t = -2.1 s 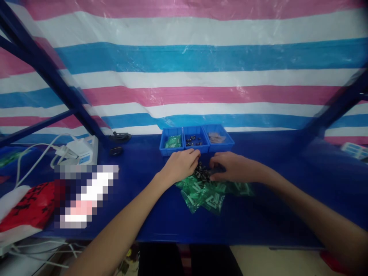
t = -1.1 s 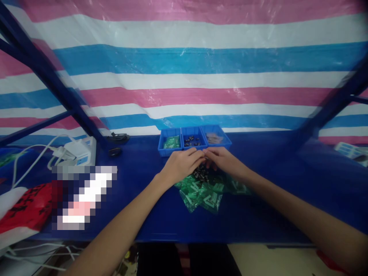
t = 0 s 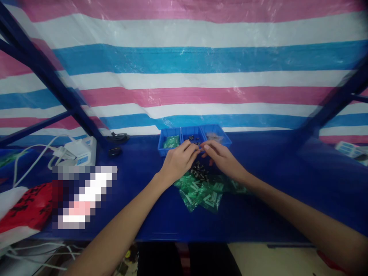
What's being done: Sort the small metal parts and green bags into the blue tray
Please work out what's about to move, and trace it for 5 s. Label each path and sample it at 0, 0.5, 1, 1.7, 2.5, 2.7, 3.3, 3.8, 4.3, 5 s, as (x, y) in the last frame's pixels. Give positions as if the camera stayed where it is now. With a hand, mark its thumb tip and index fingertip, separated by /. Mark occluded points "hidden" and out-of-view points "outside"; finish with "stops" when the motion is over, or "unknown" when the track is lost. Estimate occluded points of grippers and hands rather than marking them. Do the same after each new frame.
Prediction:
clear bag of small copper-coloured parts: (201, 149) (202, 153) (206, 137) (214, 138) stops
left hand: (198, 152)/(198, 150) (202, 160)/(205, 147) (198, 153)/(202, 140) (194, 159)/(200, 157) (194, 162)/(195, 159) (193, 162)/(193, 160) (196, 159)/(195, 156) (199, 158)/(197, 156) (199, 153)/(199, 157) (200, 156)/(197, 158)
right hand: (204, 147)/(201, 147) (203, 149)/(202, 155) (212, 141)/(209, 141) (219, 140)/(220, 140) (201, 160)/(199, 164) (200, 163)/(198, 166) (201, 161)/(198, 161) (202, 158)/(200, 157) stops

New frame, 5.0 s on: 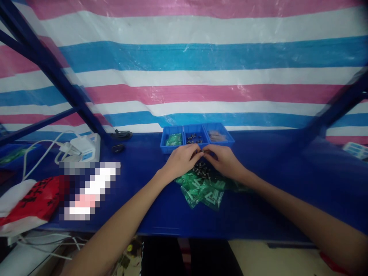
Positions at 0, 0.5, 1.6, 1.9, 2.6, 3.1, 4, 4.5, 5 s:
small dark metal part: (202, 152) (203, 150) (202, 150) (200, 142) hidden hidden hidden hidden hidden
green plastic bag: (219, 183) (219, 183) (219, 183) (219, 183) (219, 183) (219, 183) (219, 181) (220, 177) (211, 152)
left hand: (202, 153)/(199, 156) (201, 153)/(205, 148) (201, 150)/(202, 151) (196, 149)/(196, 146) (197, 155)/(197, 156) (198, 172)/(192, 165) (205, 163)/(206, 162) (204, 161)/(204, 161) (202, 157)/(208, 145)
right hand: (204, 154)/(202, 154) (204, 153)/(205, 158) (203, 154)/(202, 156) (205, 144)/(202, 144) (207, 163)/(205, 162) (205, 166)/(203, 165) (220, 183)/(218, 174) (221, 176)/(225, 170) (213, 152)/(218, 151)

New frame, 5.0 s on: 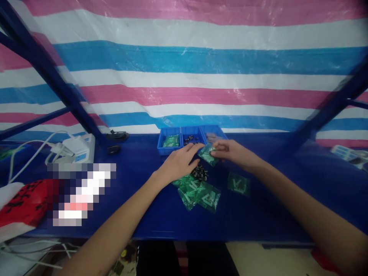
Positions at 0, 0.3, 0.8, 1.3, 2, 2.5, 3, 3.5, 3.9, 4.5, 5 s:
green plastic bag: (208, 154) (202, 157) (205, 152) (203, 153) (198, 143) (203, 146) (200, 146) (205, 147) (172, 129) (172, 137) (170, 140)
left hand: (199, 159)/(205, 147) (200, 157)/(202, 152) (201, 155)/(198, 148) (197, 157)/(203, 147) (199, 152)/(199, 135) (202, 160)/(204, 140) (200, 153)/(197, 139) (198, 154)/(203, 146) (174, 132)/(167, 121) (176, 141)/(175, 138) (196, 156)/(199, 152)
right hand: (210, 154)/(215, 153) (203, 153)/(203, 154) (204, 152)/(206, 158) (207, 148)/(205, 155) (208, 149)/(208, 146) (211, 146)/(208, 142) (205, 149)/(208, 155) (210, 146)/(207, 152) (206, 152)/(200, 143) (206, 158)/(205, 160) (226, 179)/(228, 168)

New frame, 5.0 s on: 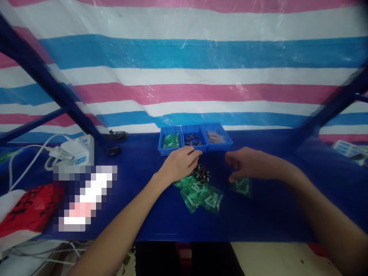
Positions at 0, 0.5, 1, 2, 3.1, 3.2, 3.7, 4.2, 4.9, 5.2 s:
green plastic bag: (240, 186) (230, 179) (210, 160) (206, 153) (206, 153) (205, 154) (204, 153) (207, 152) (171, 139) (174, 140)
left hand: (198, 157)/(201, 153) (196, 156)/(200, 153) (196, 157)/(204, 142) (201, 156)/(202, 149) (203, 161)/(204, 141) (202, 160)/(204, 141) (203, 155)/(199, 152) (208, 162)/(206, 142) (174, 138)/(172, 129) (175, 139)/(176, 137)
right hand: (229, 180)/(230, 168) (227, 175)/(224, 169) (210, 152)/(212, 154) (206, 156)/(205, 153) (210, 150)/(217, 164) (211, 150)/(217, 163) (211, 152)/(206, 146) (209, 152)/(212, 158) (207, 155)/(201, 151) (206, 160)/(202, 161)

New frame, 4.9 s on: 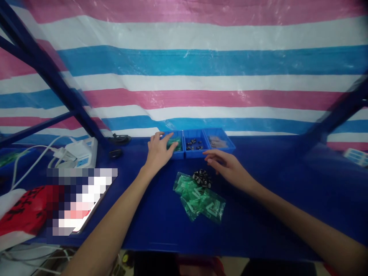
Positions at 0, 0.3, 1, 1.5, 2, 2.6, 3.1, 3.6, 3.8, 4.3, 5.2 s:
small dark metal part: hidden hidden hidden hidden (207, 166) (205, 164) (205, 163) (205, 162) (204, 162) (205, 162) (205, 156)
left hand: (176, 142)/(173, 133) (176, 143)/(178, 141) (195, 160)/(200, 157) (195, 161)/(200, 159) (196, 162)/(200, 160) (202, 168)/(201, 164) (205, 168)/(201, 166) (204, 165)/(202, 163) (203, 162)/(203, 159) (203, 166)/(204, 162) (198, 158)/(199, 157)
right hand: (208, 160)/(203, 155) (207, 165)/(203, 165) (207, 173)/(204, 174) (209, 170)/(207, 173) (212, 168)/(207, 168) (206, 164)/(206, 164) (207, 161)/(206, 166) (206, 164)/(204, 164) (205, 165)/(205, 167) (206, 163)/(209, 169) (208, 158)/(206, 156)

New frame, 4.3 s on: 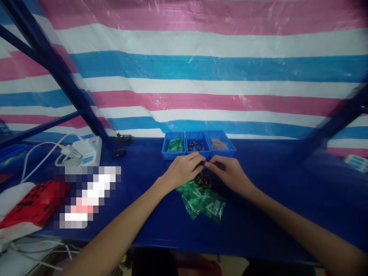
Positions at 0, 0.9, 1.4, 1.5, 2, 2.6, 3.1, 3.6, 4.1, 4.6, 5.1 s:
left hand: (205, 166)/(205, 163) (200, 159)/(200, 157) (197, 159)/(196, 159) (198, 160)/(196, 160) (198, 160)/(200, 160) (199, 161)/(200, 161) (197, 161)/(199, 161) (202, 167)/(200, 165) (204, 165)/(200, 163) (202, 161)/(209, 157) (203, 160)/(205, 158)
right hand: (207, 163)/(210, 170) (209, 158)/(207, 157) (205, 157)/(199, 157) (206, 165)/(200, 166) (207, 170)/(196, 170) (209, 168)/(204, 171) (206, 164)/(201, 167) (206, 162)/(204, 162) (207, 163)/(202, 163) (205, 162)/(205, 165) (206, 162)/(205, 164)

